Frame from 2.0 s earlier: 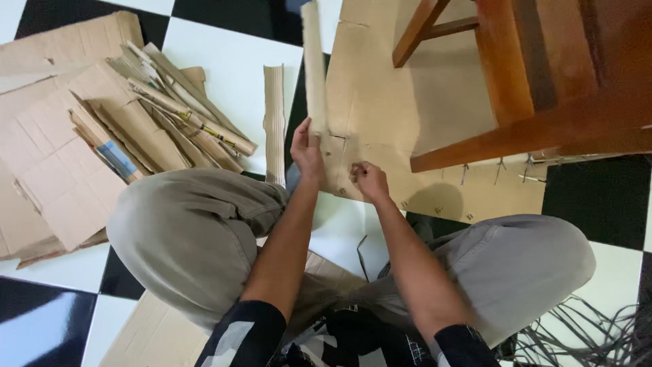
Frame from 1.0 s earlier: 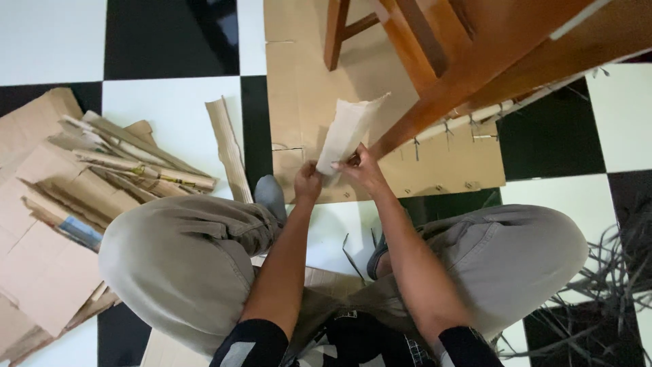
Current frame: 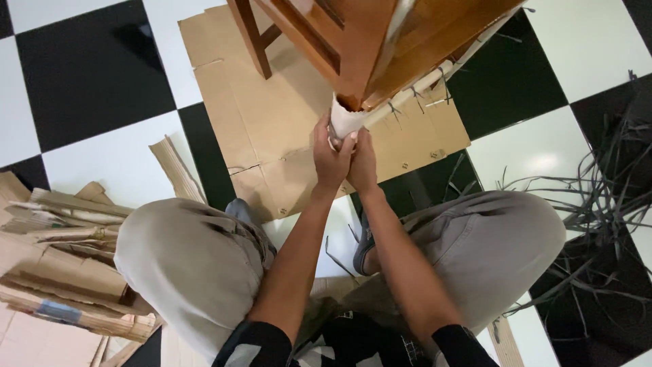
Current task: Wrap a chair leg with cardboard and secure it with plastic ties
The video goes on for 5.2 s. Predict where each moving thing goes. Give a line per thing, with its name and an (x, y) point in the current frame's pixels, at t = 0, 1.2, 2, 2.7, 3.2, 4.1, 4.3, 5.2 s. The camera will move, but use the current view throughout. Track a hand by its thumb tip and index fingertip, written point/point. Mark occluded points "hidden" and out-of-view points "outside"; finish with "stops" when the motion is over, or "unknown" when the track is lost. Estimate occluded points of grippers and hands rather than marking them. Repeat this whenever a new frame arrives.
curled cardboard strip: (345, 122) (337, 137) (333, 146) (338, 144) (331, 149) stops
left hand: (357, 133)/(331, 110) (360, 140)/(341, 118) (354, 150)/(330, 131) (359, 150)/(324, 130) (351, 165)/(311, 146) (369, 201)/(366, 204) (381, 205)/(375, 206) (384, 201)/(380, 201)
right hand: (371, 127)/(357, 121) (340, 170)/(341, 164) (346, 174)/(351, 153) (353, 179)/(359, 154) (354, 182)/(362, 157) (376, 199)/(382, 189) (394, 204)/(398, 197) (431, 209)/(433, 195)

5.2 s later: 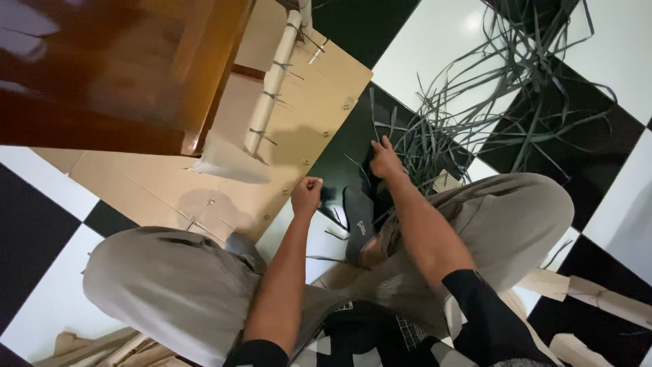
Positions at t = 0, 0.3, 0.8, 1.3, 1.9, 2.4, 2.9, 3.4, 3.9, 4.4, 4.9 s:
dark plastic tie: (373, 114) (356, 123) (351, 139) (338, 166) (308, 171) (320, 182) (310, 173) (319, 167) (320, 162) (319, 137) (228, 151)
dark plastic tie: hidden hidden hidden hidden hidden hidden (382, 161) (362, 124) stops
left hand: (321, 182)/(319, 183) (321, 183)/(320, 183) (324, 188)/(322, 188) (324, 190)/(322, 189) (319, 177)/(321, 179) (306, 175)/(311, 173) (299, 165)/(307, 162) (295, 152)/(304, 146) (276, 154)/(284, 146) (278, 161)/(278, 157) (241, 166)/(199, 169)
right hand: (375, 158)/(372, 143) (365, 150)/(367, 141) (355, 175)/(362, 156) (351, 186)/(355, 178) (320, 186)/(321, 180) (338, 182)/(339, 184) (382, 160)/(392, 157) (330, 168)/(323, 169) (352, 156)/(352, 161) (345, 144)/(343, 149) (249, 143)/(247, 148)

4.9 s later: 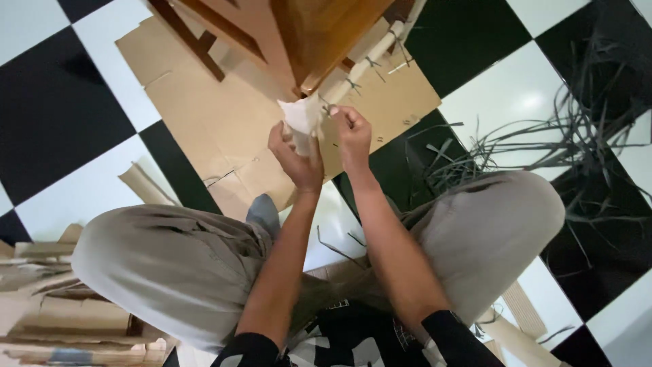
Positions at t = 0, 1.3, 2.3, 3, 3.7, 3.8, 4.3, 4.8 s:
curled cardboard strip: (303, 120) (305, 113) (303, 115) (303, 114) (308, 110) (307, 109) (307, 108) (300, 109)
dark plastic tie: (326, 106) hidden (270, 90) (276, 96) (262, 101) (259, 101) (282, 108) (309, 110)
left hand: (317, 130)/(282, 119) (332, 117)/(293, 88) (286, 96)/(300, 91) (268, 92)/(269, 94) (286, 108)/(286, 109) (286, 107)/(285, 109) (305, 115)/(301, 118) (312, 115)/(306, 116)
right hand: (333, 111)/(330, 115) (293, 116)/(305, 110) (299, 129)/(300, 102) (299, 124)/(303, 95) (296, 117)/(314, 91) (301, 116)/(323, 105) (312, 115)/(333, 108) (315, 118)/(319, 115)

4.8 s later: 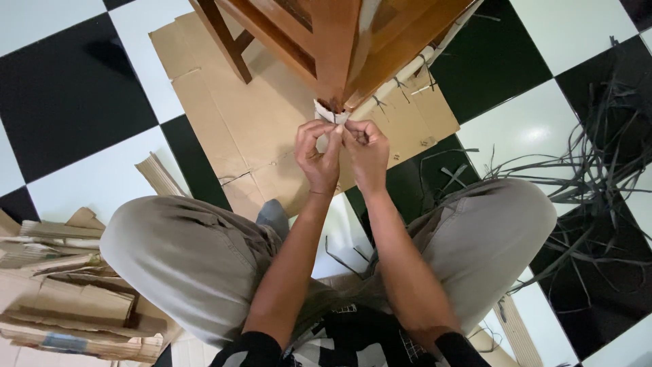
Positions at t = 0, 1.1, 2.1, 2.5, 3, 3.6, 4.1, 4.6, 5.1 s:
dark plastic tie: (337, 121) (349, 130) (347, 127) (337, 133) (332, 130) (332, 129) (336, 129) (336, 125) (330, 131)
left hand: (341, 126)/(335, 127) (343, 139)/(339, 135) (344, 137)/(345, 132) (333, 136)/(330, 132) (329, 137)/(330, 133) (326, 134)/(328, 127) (331, 132)/(334, 132) (332, 131)/(333, 131) (325, 133)/(323, 127)
right hand: (340, 129)/(344, 127) (342, 154)/(338, 163) (355, 137)/(352, 134) (351, 146)/(342, 136) (343, 142)/(331, 135) (342, 137)/(341, 137) (341, 134)/(343, 132) (342, 134)/(343, 134) (343, 145)/(334, 138)

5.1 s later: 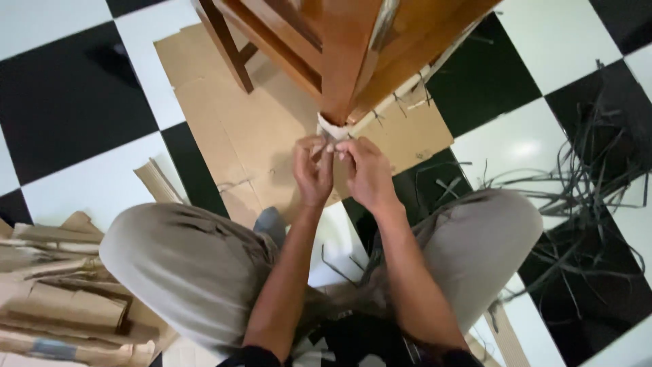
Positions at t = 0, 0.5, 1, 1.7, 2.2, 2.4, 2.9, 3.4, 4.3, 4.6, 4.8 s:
dark plastic tie: (332, 143) (335, 142) (334, 142) (340, 136) (339, 134) (342, 134) (338, 140) (336, 138) (341, 138) stops
left hand: (328, 144)/(326, 139) (339, 150)/(337, 145) (329, 145)/(329, 146) (321, 135)/(323, 139) (323, 137)/(324, 140) (328, 138)/(330, 141) (324, 138)/(326, 142) (338, 145)/(336, 147) (337, 140)/(343, 135) stops
right hand: (345, 157)/(337, 150) (347, 154)/(342, 148) (345, 154)/(342, 149) (357, 137)/(354, 135) (355, 134)/(353, 136) (360, 137)/(357, 136) (346, 145)/(344, 138) (338, 144)/(338, 139) (346, 144)/(340, 139) (347, 143)/(345, 139) (346, 141)/(354, 141)

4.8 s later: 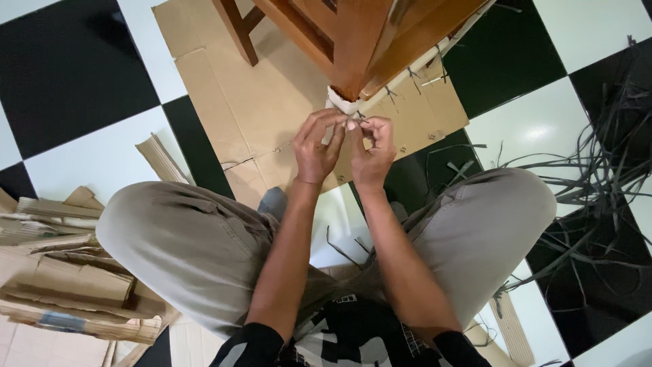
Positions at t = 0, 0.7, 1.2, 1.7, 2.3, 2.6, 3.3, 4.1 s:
left hand: (342, 119)/(347, 118) (339, 116)/(344, 113) (340, 114)/(337, 109) (341, 117)/(342, 111) (334, 109)/(336, 106) (334, 108)/(336, 105) (333, 110)/(335, 104) (351, 143)/(348, 153)
right hand: (353, 122)/(361, 122) (349, 121)/(346, 116) (349, 119)/(348, 116) (349, 120)/(347, 118) (359, 120)/(356, 117) (360, 125)/(359, 126) (356, 135)/(351, 135) (375, 157)/(371, 158)

